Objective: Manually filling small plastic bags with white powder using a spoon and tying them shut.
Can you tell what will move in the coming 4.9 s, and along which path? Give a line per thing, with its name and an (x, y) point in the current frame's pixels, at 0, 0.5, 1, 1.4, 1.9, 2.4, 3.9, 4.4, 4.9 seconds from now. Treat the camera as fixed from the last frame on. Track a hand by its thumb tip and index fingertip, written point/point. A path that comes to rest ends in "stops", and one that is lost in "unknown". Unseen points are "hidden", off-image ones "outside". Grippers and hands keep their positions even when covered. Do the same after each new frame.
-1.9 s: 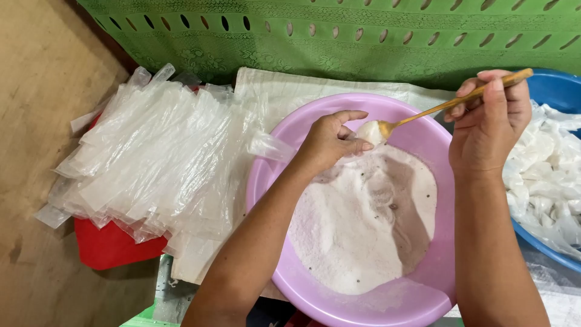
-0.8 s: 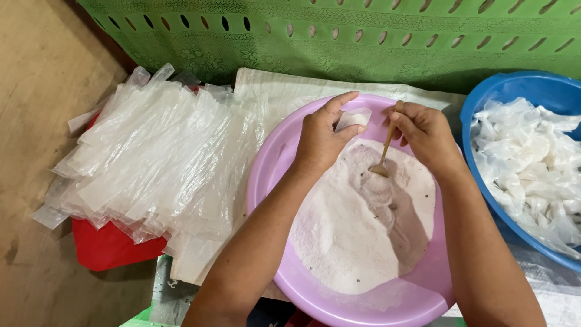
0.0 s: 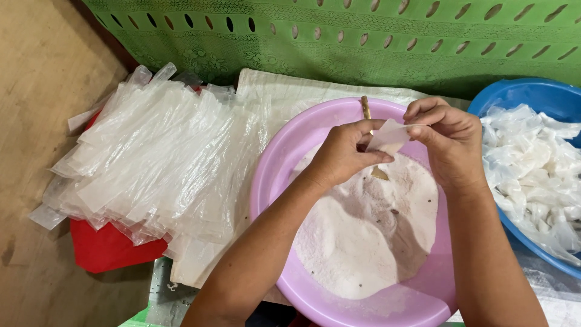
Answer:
small clear plastic bag: (386, 139) (403, 143) (382, 154) (386, 163) (418, 155) (420, 146) (361, 138) (372, 144) (379, 137)
left hand: (392, 163)/(391, 125) (396, 152)/(402, 147) (382, 154)/(383, 147) (393, 141)/(392, 135) (402, 175)/(403, 175) (402, 171)/(417, 171) (365, 114)/(355, 115) (362, 152)/(371, 140) (369, 138)/(381, 132)
right hand: (407, 130)/(414, 128) (433, 126)/(431, 124) (409, 138)/(387, 101) (389, 134)/(363, 129) (487, 106)/(423, 87) (490, 99)/(442, 91) (376, 152)/(372, 148) (371, 139)/(372, 133) (403, 117)/(398, 101)

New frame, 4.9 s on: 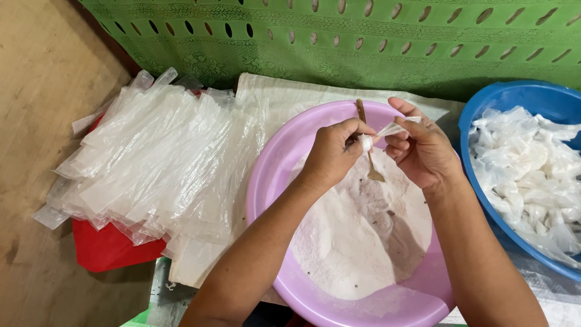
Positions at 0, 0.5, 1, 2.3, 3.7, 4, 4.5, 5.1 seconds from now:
long gold spoon: (369, 156) (369, 156) (369, 156) (369, 156) (360, 140) (384, 140) (374, 145) (373, 145)
small clear plastic bag: (372, 138) (352, 133) (363, 133) (377, 128) hidden hidden hidden hidden
left hand: (363, 139)/(374, 134) (348, 134)/(354, 124) (362, 132)/(365, 129) (379, 139)/(375, 129) (357, 157)/(363, 155) (347, 129)/(353, 115) (236, 147)/(230, 140) (227, 133)/(218, 123)
right hand: (396, 119)/(390, 103) (354, 149)/(357, 129) (372, 140)/(375, 122) (386, 126)/(384, 124) (359, 147)/(355, 140) (387, 118)/(389, 123) (386, 119)/(380, 123) (384, 120)/(378, 123)

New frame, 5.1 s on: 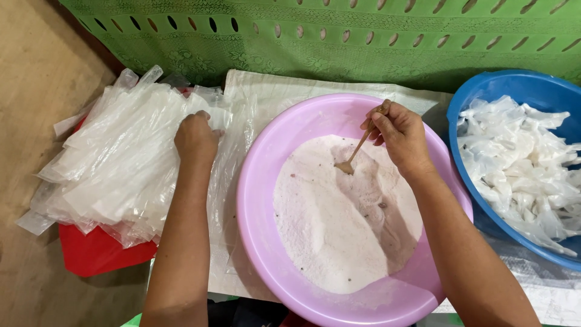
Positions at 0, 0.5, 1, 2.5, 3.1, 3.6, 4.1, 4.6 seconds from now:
long gold spoon: (363, 139) (366, 140) (375, 139) (409, 111) (385, 132) (368, 120) stops
small clear plastic bag: (218, 123) (220, 124) (351, 111) (340, 142) (335, 137) (342, 144) (372, 139) (378, 111)
left hand: (216, 132)/(206, 121) (219, 109)/(212, 107) (350, 97)/(347, 82) (346, 150)/(348, 121) (350, 121)/(345, 89) (364, 127)/(361, 97) (382, 163)/(388, 142) (364, 128)/(372, 138)
right hand: (373, 114)/(367, 117) (384, 108)/(377, 113) (387, 110)/(380, 117) (452, 84)/(437, 89) (401, 106)/(394, 106) (388, 115)/(389, 117) (390, 126)/(390, 127) (436, 80)/(411, 74)

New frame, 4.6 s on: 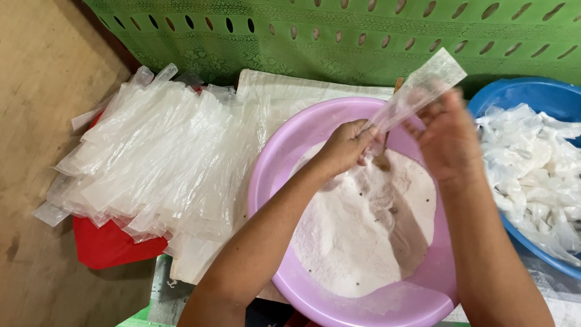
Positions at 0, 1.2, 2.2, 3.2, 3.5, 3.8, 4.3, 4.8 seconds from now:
small clear plastic bag: (390, 114) (353, 133) (361, 120) (376, 122) (359, 117) (368, 121) (377, 122) (379, 116)
left hand: (376, 131)/(384, 140) (352, 108)/(350, 104) (371, 111)/(377, 111) (364, 121)/(377, 115) (363, 116)/(364, 111) (366, 118)/(366, 116) (380, 124)/(378, 132) (385, 128)/(387, 120)
right hand: (452, 85)/(426, 78) (364, 150)/(370, 153) (360, 131)/(364, 146) (399, 110)/(399, 110) (392, 114)/(401, 106) (364, 137)/(365, 130) (382, 128)/(383, 126) (389, 124)/(387, 115)

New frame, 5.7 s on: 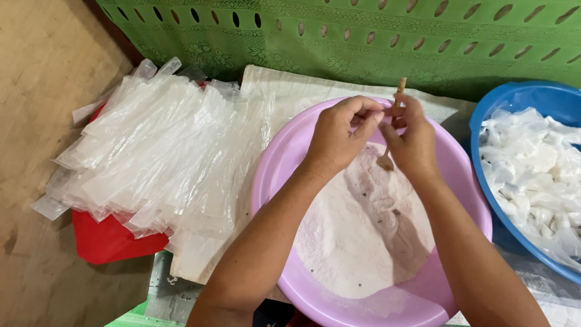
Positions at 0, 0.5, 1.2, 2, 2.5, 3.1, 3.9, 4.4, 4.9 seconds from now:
long gold spoon: (393, 124) (392, 125) (371, 175) (368, 174) (382, 139) (381, 142) (382, 147) (404, 145) (459, 114)
small clear plastic bag: hidden hidden hidden hidden hidden hidden (186, 119) (359, 106) (365, 142)
left hand: (382, 116)/(384, 108) (363, 121)/(365, 115) (369, 120)/(370, 117) (361, 120)/(363, 115) (354, 107)/(353, 99) (199, 141)/(190, 121) (191, 108)/(188, 89) (353, 116)/(359, 89) (364, 155)/(371, 123)
right hand: (384, 125)/(395, 97) (395, 113)/(418, 78) (362, 138)/(362, 135) (312, 155)/(312, 159) (383, 119)/(378, 121) (384, 122)/(377, 128) (407, 104)/(397, 110) (430, 105)/(425, 108) (525, 85)/(518, 87)

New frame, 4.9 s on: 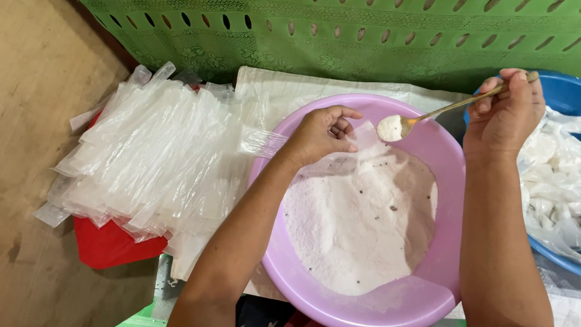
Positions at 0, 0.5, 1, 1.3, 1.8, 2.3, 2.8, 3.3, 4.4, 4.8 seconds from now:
long gold spoon: (449, 107) (444, 107) (462, 94) (384, 149) (438, 117) (361, 164) (431, 114) (446, 95) (372, 132) (372, 132)
small clear plastic bag: (356, 138) (355, 144) (356, 129) (354, 128) (350, 131) (347, 131) (349, 137) (351, 133) (381, 139) (385, 141)
left hand: (355, 151)/(361, 119) (360, 154)/(364, 121) (358, 143)/(360, 98) (351, 145)/(357, 103) (352, 150)/(362, 110) (349, 148)/(359, 108) (348, 155)/(359, 99) (352, 148)/(352, 81) (374, 166)/(377, 117) (395, 155)/(403, 126)
right hand: (514, 75)/(507, 77) (509, 71)/(499, 78) (564, 69)/(535, 74) (395, 111)/(388, 118) (495, 69)/(481, 79) (370, 128)/(364, 136) (490, 74)/(479, 80) (524, 72)/(493, 81) (414, 126)/(414, 126) (390, 128)/(387, 130)

